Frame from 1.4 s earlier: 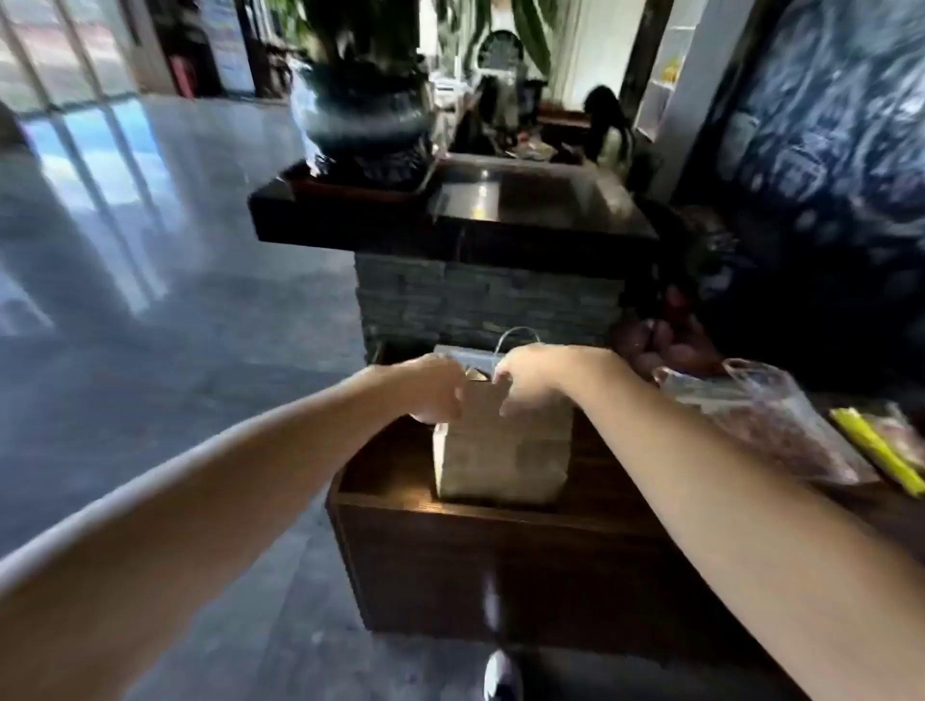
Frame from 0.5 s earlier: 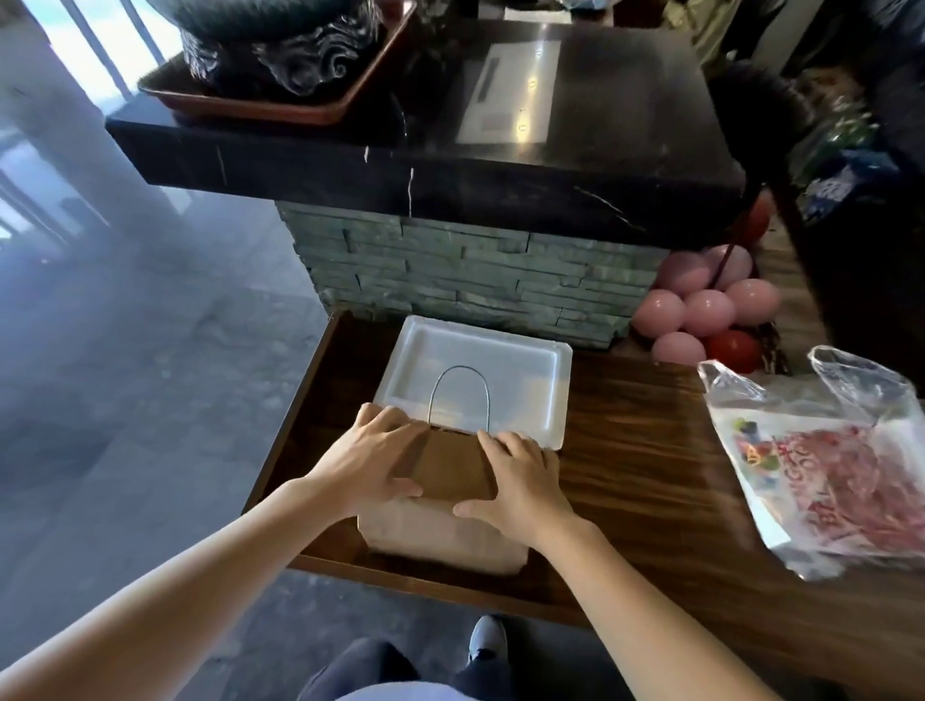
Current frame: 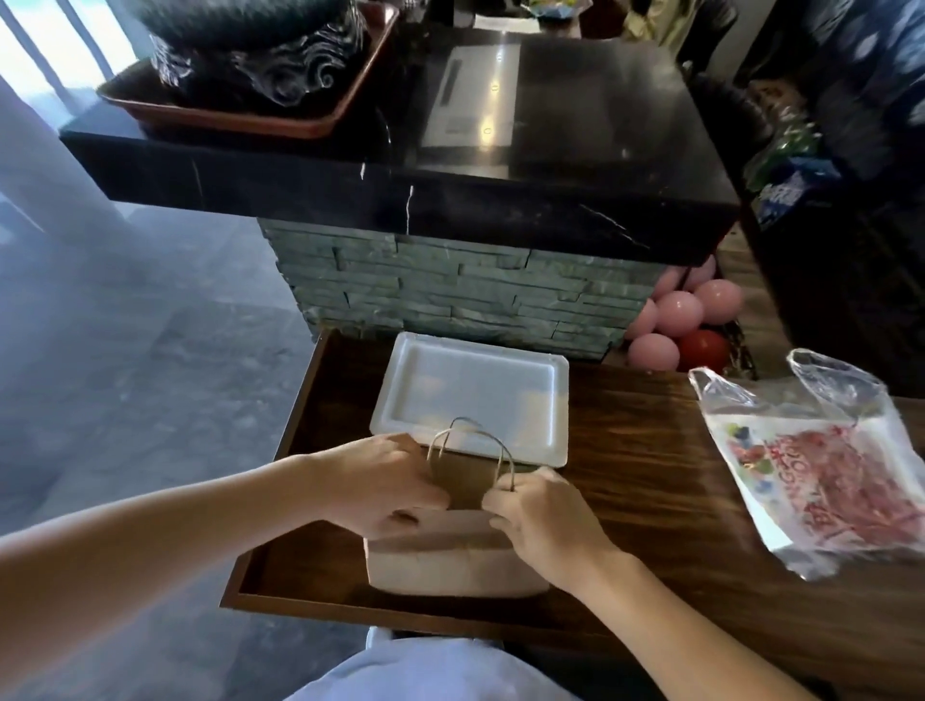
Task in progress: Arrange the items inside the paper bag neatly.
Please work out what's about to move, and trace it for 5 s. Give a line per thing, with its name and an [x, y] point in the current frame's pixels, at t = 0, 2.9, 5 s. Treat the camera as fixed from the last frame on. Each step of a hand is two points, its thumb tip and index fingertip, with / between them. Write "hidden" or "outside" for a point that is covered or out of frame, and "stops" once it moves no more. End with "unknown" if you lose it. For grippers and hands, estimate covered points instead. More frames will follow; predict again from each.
brown paper bag with handles: [457, 523] [483, 537] [461, 554]
red carton with tan top: hidden [461, 546] [445, 580]
left hand: [423, 520]/[423, 515] [430, 547]/[418, 536] [413, 595]/[429, 535]
right hand: [495, 512]/[482, 508] [493, 555]/[482, 531] unknown

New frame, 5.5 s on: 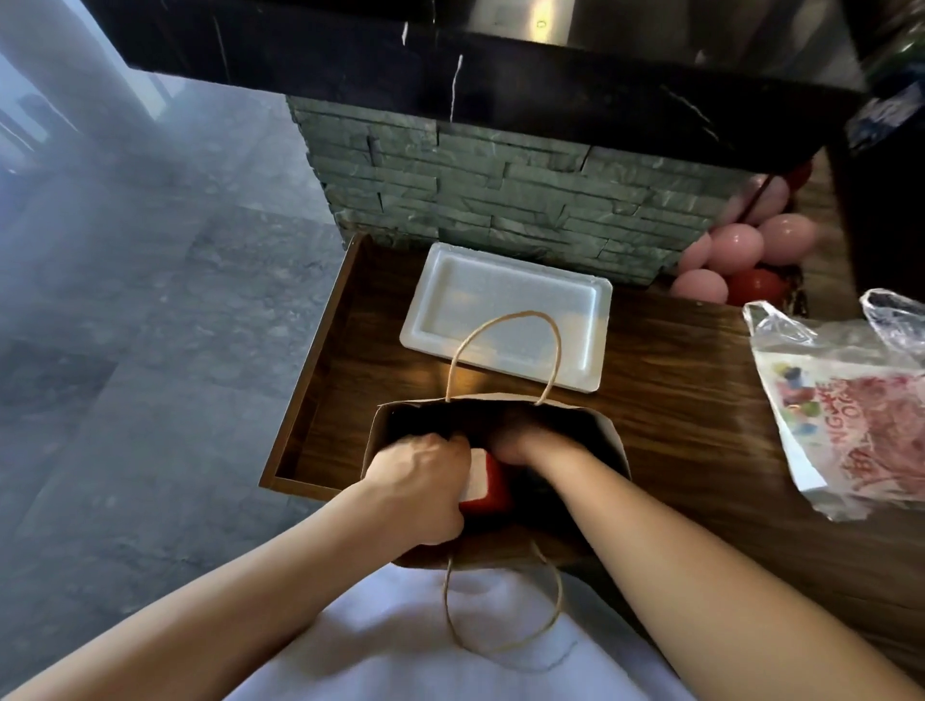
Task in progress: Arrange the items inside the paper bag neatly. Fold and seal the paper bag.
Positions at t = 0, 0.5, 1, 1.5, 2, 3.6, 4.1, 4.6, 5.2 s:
brown paper bag with handles: [496, 480] [523, 464] [523, 464] [523, 464] [523, 464] [523, 464] [523, 464] [523, 464] [515, 382]
red carton with tan top: [481, 480] [487, 484] [494, 468] [490, 467] [490, 465] hidden [495, 431] [496, 430] [480, 409]
red carton with white top: hidden [519, 437] [506, 418] [494, 419] [494, 418] hidden [484, 386] [495, 392] [487, 378]
left hand: [443, 499]/[451, 449] [446, 482]/[478, 442] [453, 478]/[466, 426] [474, 427]/[456, 408] [485, 371]/[480, 403] unknown
right hand: [473, 423]/[488, 420] [516, 403]/[519, 422] [519, 398]/[520, 436] [523, 382]/[518, 422] [515, 375]/[504, 409] unknown

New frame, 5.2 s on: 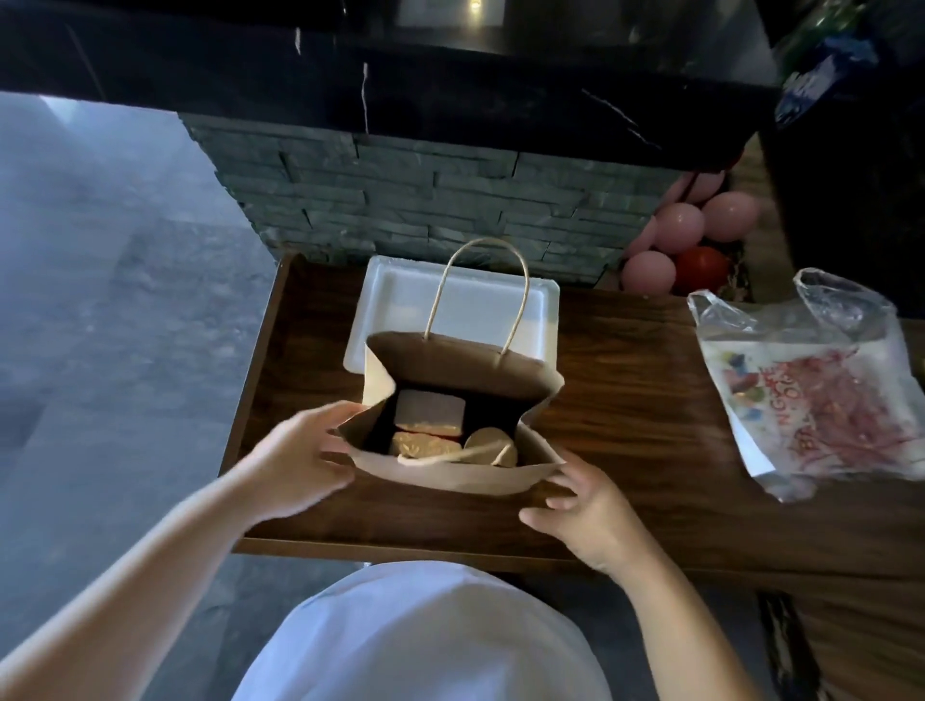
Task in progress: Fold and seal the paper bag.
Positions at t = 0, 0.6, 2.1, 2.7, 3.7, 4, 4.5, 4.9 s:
brown paper bag with handles: [455, 419] [450, 443] [453, 418] [449, 421] [451, 426] [451, 426] [447, 432] [442, 420]
left hand: [349, 474]/[385, 418] [376, 455]/[398, 426] [379, 398]/[385, 374] [357, 446]/[396, 422] [378, 422]/[383, 366] [389, 393]/[391, 380] [381, 356]/[390, 383] [355, 366]/[363, 347]
right hand: [516, 511]/[524, 450] [508, 469]/[507, 429] [520, 411]/[510, 396] [504, 476]/[502, 438] [505, 455]/[553, 377] [517, 410]/[521, 396] [551, 422]/[527, 393] [510, 404]/[522, 374]

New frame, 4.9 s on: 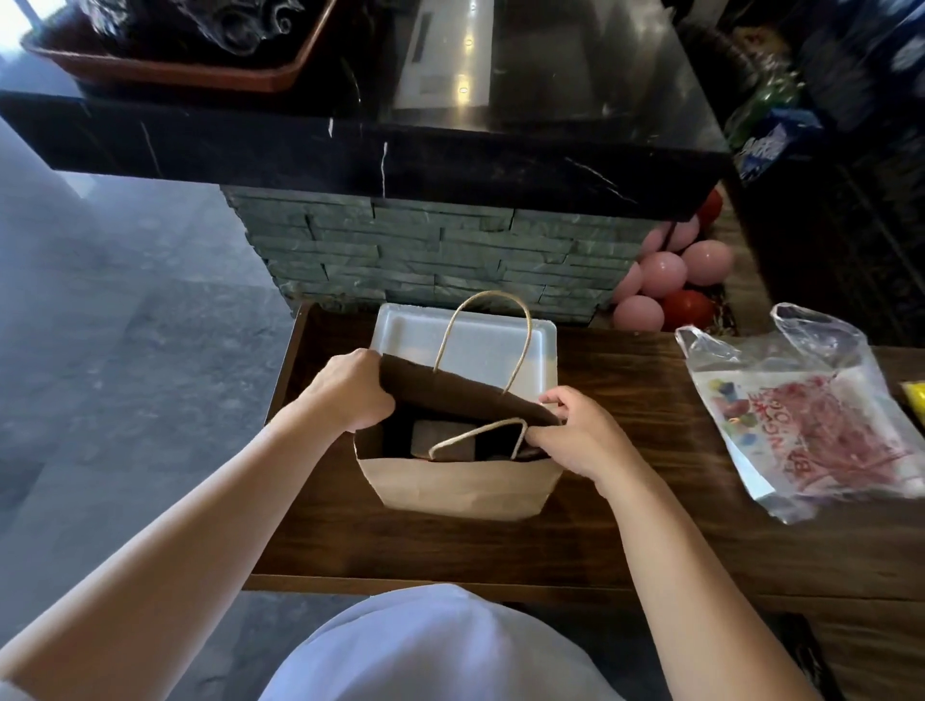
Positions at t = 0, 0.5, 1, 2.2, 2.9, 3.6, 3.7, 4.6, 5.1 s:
brown paper bag with handles: [457, 445] [459, 439] [460, 450] [446, 481] [444, 487] stops
left hand: [377, 397]/[382, 381] [342, 407]/[353, 396] [335, 403]/[341, 408] [298, 481]/[322, 472] [373, 515]/[380, 479] [385, 438]/[385, 432] [365, 434]/[379, 420] [367, 450]/[370, 439] [363, 472]/[379, 438]
right hand: [521, 426]/[529, 400] [555, 415]/[559, 392] [577, 455]/[581, 412] [560, 553]/[558, 465] [517, 509]/[538, 433] [512, 455]/[524, 446] [502, 465]/[527, 432] [520, 468]/[515, 448] [525, 461]/[519, 439]

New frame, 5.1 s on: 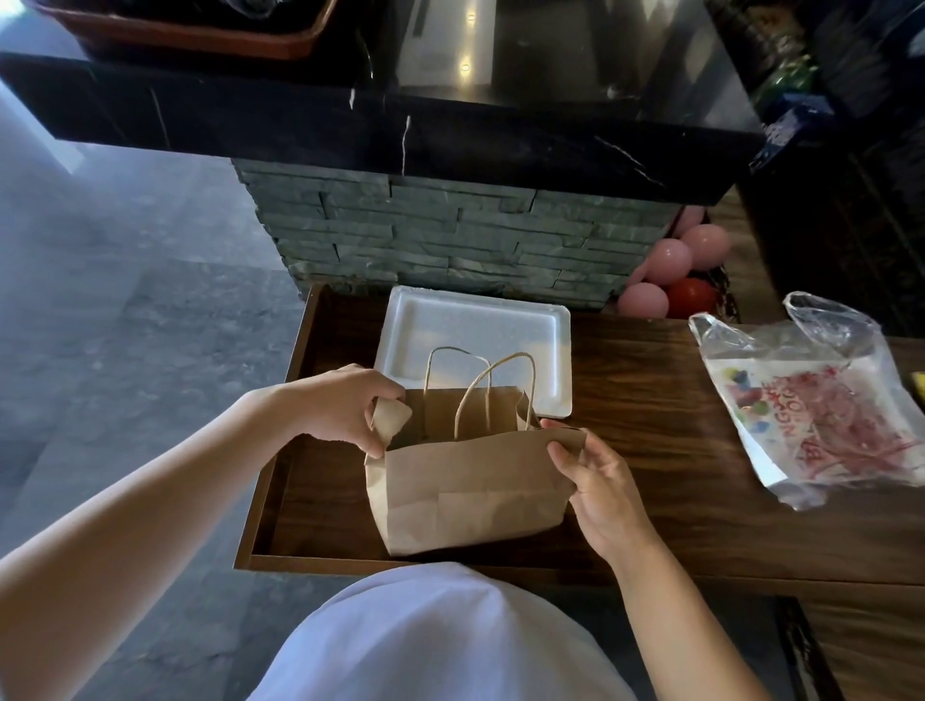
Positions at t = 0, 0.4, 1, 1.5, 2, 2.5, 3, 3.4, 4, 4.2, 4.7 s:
brown paper bag with handles: [468, 474] [474, 453] [467, 469] [468, 473] [467, 464] [462, 488] [463, 489] [456, 501] [455, 507] [444, 503] [454, 502]
left hand: [385, 456]/[400, 421] [380, 393]/[399, 366] [384, 429]/[402, 428] [406, 413]/[397, 411] [387, 421]/[408, 341] [366, 500]/[382, 443] [400, 480]/[409, 471] [389, 452]/[402, 488] [433, 514]/[435, 485] [397, 502]/[402, 475] [427, 508]/[429, 502]
right hand: [550, 446]/[542, 425] [567, 436]/[556, 417] [544, 463]/[534, 451] [548, 473]/[549, 472] [535, 472]/[553, 447] [516, 494]/[517, 471] [502, 516]/[521, 460] [527, 474]/[524, 464] [451, 525]/[443, 502] [478, 508]/[478, 498] [454, 514]/[448, 507]

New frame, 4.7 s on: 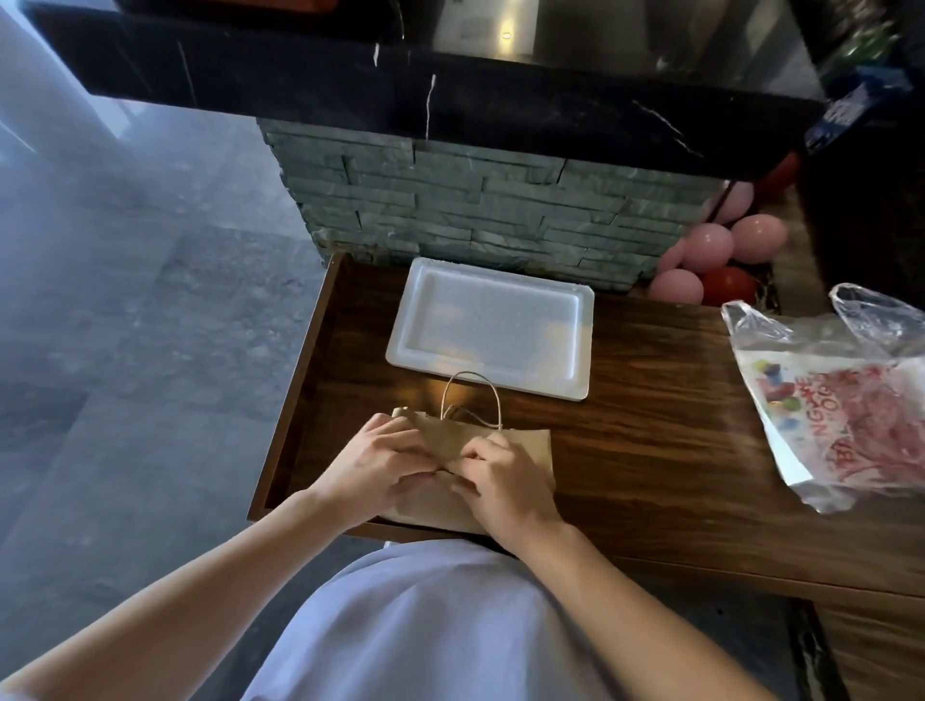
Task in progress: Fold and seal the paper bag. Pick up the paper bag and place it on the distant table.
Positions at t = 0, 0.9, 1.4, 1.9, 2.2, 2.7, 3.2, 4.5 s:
brown paper bag with handles: [460, 474] [456, 471] [459, 483] outside outside hidden hidden hidden
left hand: [432, 477]/[434, 472] [397, 467]/[406, 451] [376, 478]/[385, 465] outside unknown
right hand: [458, 486]/[453, 478] [501, 476]/[500, 461] [520, 456]/[518, 444] outside outside unknown

